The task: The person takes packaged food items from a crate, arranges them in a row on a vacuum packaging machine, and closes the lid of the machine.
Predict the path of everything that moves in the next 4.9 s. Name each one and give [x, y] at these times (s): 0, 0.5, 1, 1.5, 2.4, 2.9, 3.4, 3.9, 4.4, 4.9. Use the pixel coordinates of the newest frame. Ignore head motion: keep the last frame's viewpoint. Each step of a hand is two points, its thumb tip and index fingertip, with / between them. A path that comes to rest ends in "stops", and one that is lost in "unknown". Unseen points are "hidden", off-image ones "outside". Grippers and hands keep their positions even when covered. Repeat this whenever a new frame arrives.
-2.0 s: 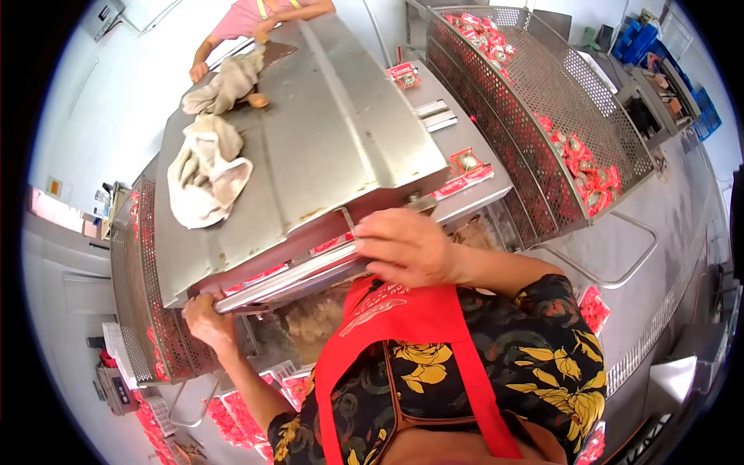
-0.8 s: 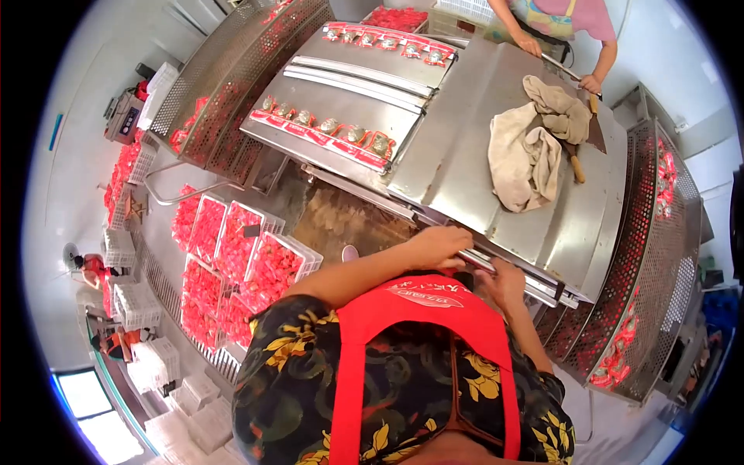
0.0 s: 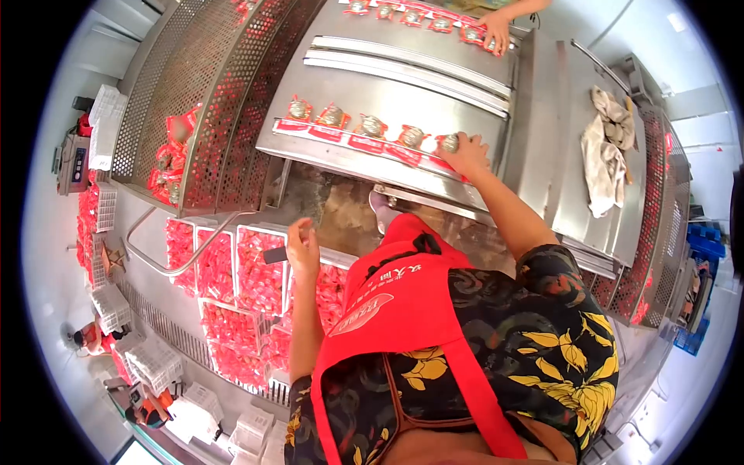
bunch of sealed red food packets: [372, 130] [385, 138] [404, 137] [208, 93] [206, 100] [224, 91] hidden hidden hidden hidden
left hand: [312, 230]/[307, 219] [339, 115]/[320, 95] [389, 107]/[394, 116] [169, 101]/[191, 83] [185, 108]/[176, 101] [242, 61]/[240, 53] [480, 142]/[492, 134] [482, 137]/[494, 129] [476, 151]/[481, 142] [516, 207]/[518, 196]
right hand: [439, 153]/[461, 136] [448, 113]/[453, 114] [415, 103]/[409, 109] [205, 69]/[213, 63] [212, 91]/[212, 73] [367, 153]/[372, 141] [493, 276]/[498, 271] [514, 371]/[515, 370] [497, 418]/[502, 422] [507, 411]/[504, 420]

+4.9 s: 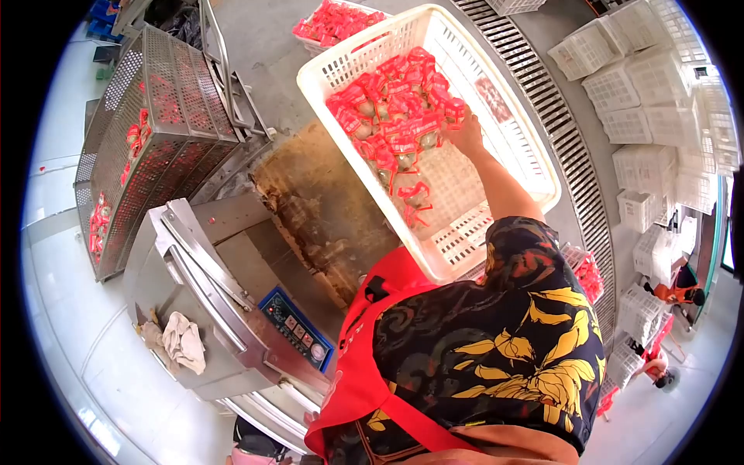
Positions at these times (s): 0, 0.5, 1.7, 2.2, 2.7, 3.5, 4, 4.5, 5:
red food packet: hidden hidden hidden hidden hidden [305, 455] [312, 452] [289, 438] [281, 424]
left hand: [308, 401]/[299, 398] [267, 368]/[256, 361] [402, 163]/[405, 146] [409, 220]/[409, 200] [408, 221]/[401, 215] [332, 455]/[334, 454] [327, 452]/[329, 449] [325, 445]/[324, 436] [297, 438]/[299, 426]
right hand: [444, 127]/[458, 109] [445, 128]/[447, 119] [550, 192]/[540, 183] [555, 208]/[542, 194] [496, 186]/[484, 173] [300, 452]/[299, 448] [310, 450]/[308, 446] [292, 435]/[284, 432] [287, 419]/[285, 414]

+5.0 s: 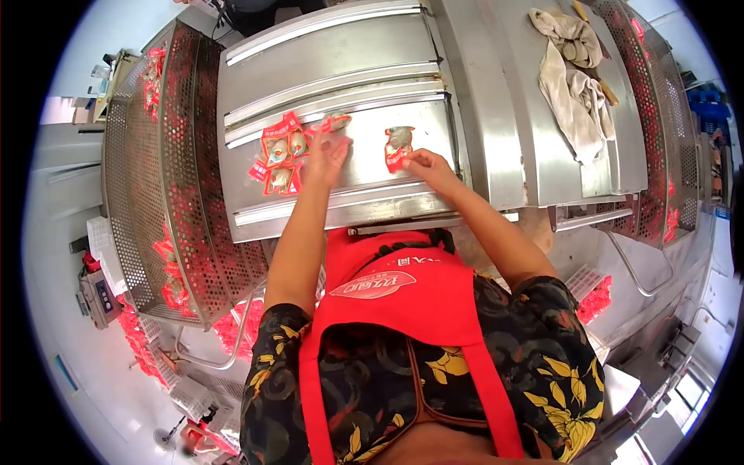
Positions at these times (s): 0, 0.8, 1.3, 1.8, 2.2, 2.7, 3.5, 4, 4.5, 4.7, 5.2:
red food packet: [399, 148] [411, 154] [424, 159] [426, 160] [425, 160] [437, 168] stops
red food packet: [330, 124] [326, 125] [326, 125] [326, 125] [326, 125] [326, 125] [368, 149] [371, 159] [388, 165] [389, 168] [396, 173]
left hand: [325, 130]/[337, 136] [395, 162]/[390, 158] [407, 174]/[404, 165] [412, 173]/[408, 170] [412, 168]/[408, 171] [418, 174]/[412, 176] [367, 158]/[365, 147] [354, 166]/[350, 158] [371, 173]/[369, 171] [371, 170]/[368, 173] [373, 178]/[372, 177]
right hand: [404, 165]/[407, 161] [427, 161]/[428, 155] [440, 166]/[445, 157] [444, 164]/[447, 158] [441, 180]/[440, 173] [456, 193]/[453, 188] [380, 153]/[380, 156] [386, 167]/[386, 163] [406, 165]/[406, 157] [407, 163]/[408, 156] [407, 164]/[412, 150]

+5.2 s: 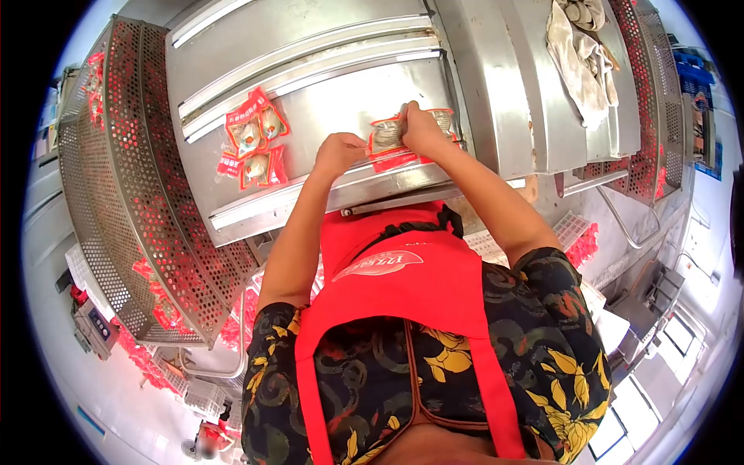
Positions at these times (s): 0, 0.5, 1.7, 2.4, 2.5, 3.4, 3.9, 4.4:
red food packet: [262, 167] [262, 167] [323, 157] [324, 137] [326, 140] [329, 159] stops
red food packet: [271, 120] [271, 120] [271, 120] [271, 120] [271, 120] [271, 120] [251, 155] [281, 166]
left hand: [366, 152]/[363, 151] [367, 156]/[363, 154] [304, 166]/[290, 153] [304, 155]/[293, 134] [305, 156]/[297, 135] [277, 157]/[271, 146] [245, 168]/[254, 170] [272, 177]/[271, 164]
right hand: [403, 132]/[407, 117] [397, 168]/[399, 167] [343, 152]/[341, 150] [348, 149]/[347, 138] [350, 151]/[349, 139] [317, 161]/[319, 150] [274, 145]/[273, 142] [303, 163]/[303, 146]

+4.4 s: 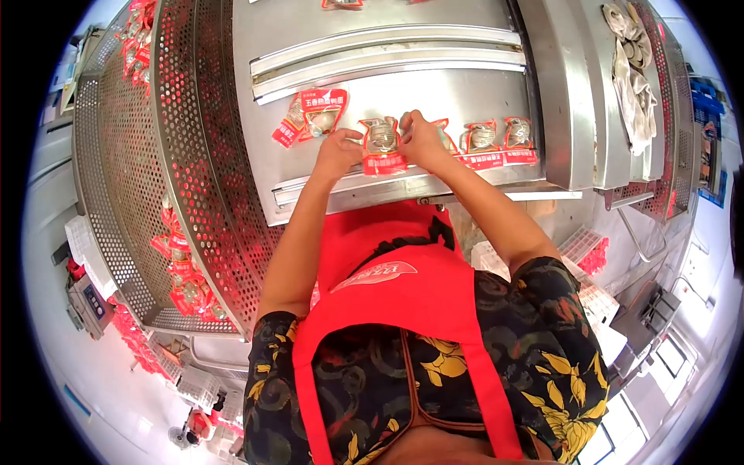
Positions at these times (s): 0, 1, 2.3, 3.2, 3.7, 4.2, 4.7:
red food packet: [322, 114] [322, 114] [340, 146] [339, 141] [343, 157] [348, 165] [348, 165]
red food packet: [292, 123] [292, 123] [292, 123] [292, 123] [292, 123] [294, 147] [300, 149]
left hand: [367, 154]/[363, 141] [366, 158]/[363, 148] [319, 161]/[314, 150] [318, 153]/[314, 143] [307, 154]/[297, 146] [290, 160]/[289, 154] [279, 166]/[281, 163]
right hand: [400, 145]/[404, 127] [404, 168]/[403, 160] [357, 141]/[354, 127] [361, 149]/[358, 129] [358, 181]/[358, 178] [308, 157]/[317, 142] [303, 159]/[316, 131]

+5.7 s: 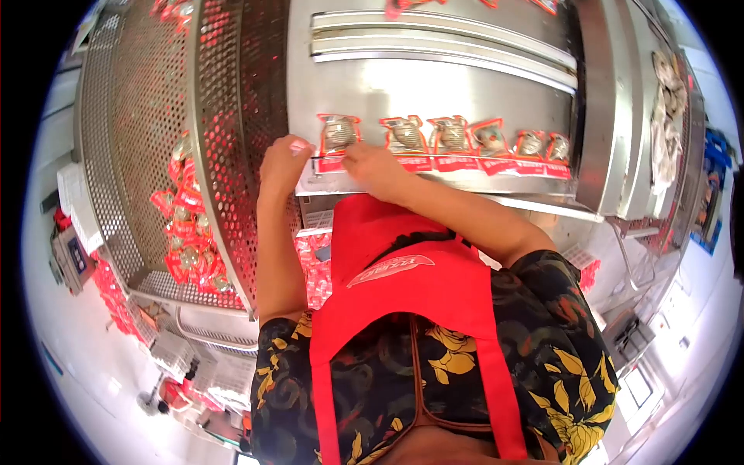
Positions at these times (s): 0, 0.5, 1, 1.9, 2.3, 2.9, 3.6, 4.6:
left hand: [315, 152]/[307, 153] [401, 170]/[408, 160] [455, 186]/[458, 170] [507, 184]/[517, 175] [504, 180]/[509, 176] [526, 183]/[529, 178] [460, 180]/[464, 173] [494, 187]/[503, 178]
right hand: [355, 176]/[351, 170] [456, 175]/[457, 168] [503, 183]/[507, 171] [536, 190]/[536, 186] [562, 182]/[561, 175] [544, 188]/[546, 180] [527, 180]/[527, 174] [518, 192]/[520, 174]

